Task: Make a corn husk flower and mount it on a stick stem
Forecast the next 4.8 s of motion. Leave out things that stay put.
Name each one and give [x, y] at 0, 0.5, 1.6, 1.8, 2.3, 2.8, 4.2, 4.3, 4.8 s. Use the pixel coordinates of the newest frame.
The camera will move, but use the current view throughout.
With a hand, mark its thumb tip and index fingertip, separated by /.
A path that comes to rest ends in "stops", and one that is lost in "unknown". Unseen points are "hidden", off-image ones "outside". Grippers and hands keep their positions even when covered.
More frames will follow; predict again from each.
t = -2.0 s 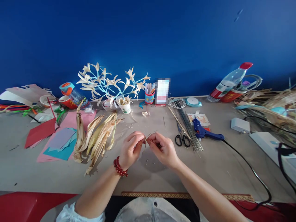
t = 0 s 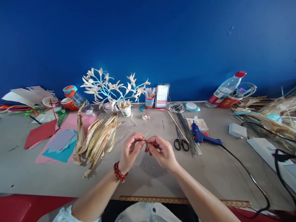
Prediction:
thin stem wrapped with corn husk strip: [146, 142] [145, 141] [146, 142] [146, 142] [146, 140] [145, 140] [150, 151] stops
left hand: [143, 142]/[144, 142] [143, 142]/[144, 144] [144, 141]/[144, 144] [145, 141]/[145, 145] [144, 141]/[144, 143] [144, 140]/[143, 139] [150, 149]/[146, 144] [150, 149]/[146, 144] [149, 147]/[149, 148]
right hand: [148, 144]/[147, 146] [147, 144]/[147, 147] [152, 145]/[145, 144] [152, 145]/[145, 143] [151, 144]/[145, 144] [150, 144]/[143, 143] [150, 150]/[152, 149] stops

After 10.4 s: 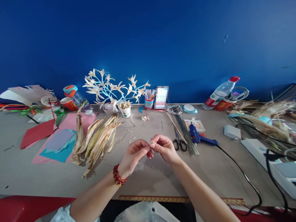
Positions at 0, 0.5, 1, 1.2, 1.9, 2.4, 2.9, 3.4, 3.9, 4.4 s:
blue hot glue gun: [198, 138] [198, 138] [199, 136] [202, 130] [164, 146] [163, 148] [163, 149] [162, 150] [162, 150] hidden
thin stem wrapped with corn husk strip: [151, 146] [145, 140] [147, 139] [148, 140] [140, 138] [142, 139] [142, 140] [142, 140] [143, 140] [145, 142]
left hand: [150, 146]/[150, 149] [144, 142]/[145, 145] [145, 142]/[146, 146] [146, 142]/[146, 146] [140, 138]/[140, 143] [141, 139]/[141, 142] [141, 139]/[141, 144] [142, 139]/[141, 144] [142, 139]/[141, 145] [145, 142]/[144, 148]
right hand: [152, 144]/[153, 146] [169, 143]/[165, 130] [207, 142]/[200, 132] [208, 135]/[204, 129] [160, 150]/[161, 150] [160, 152]/[164, 154] stops

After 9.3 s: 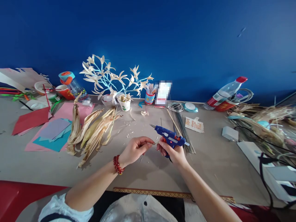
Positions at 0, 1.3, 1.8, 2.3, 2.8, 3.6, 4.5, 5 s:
right hand: [160, 141]/[160, 143] [158, 142]/[158, 143] [157, 142]/[157, 144] [157, 143]/[157, 145] [157, 143]/[158, 145] [159, 141]/[159, 142] [157, 145]/[157, 144] [156, 146]/[157, 145]

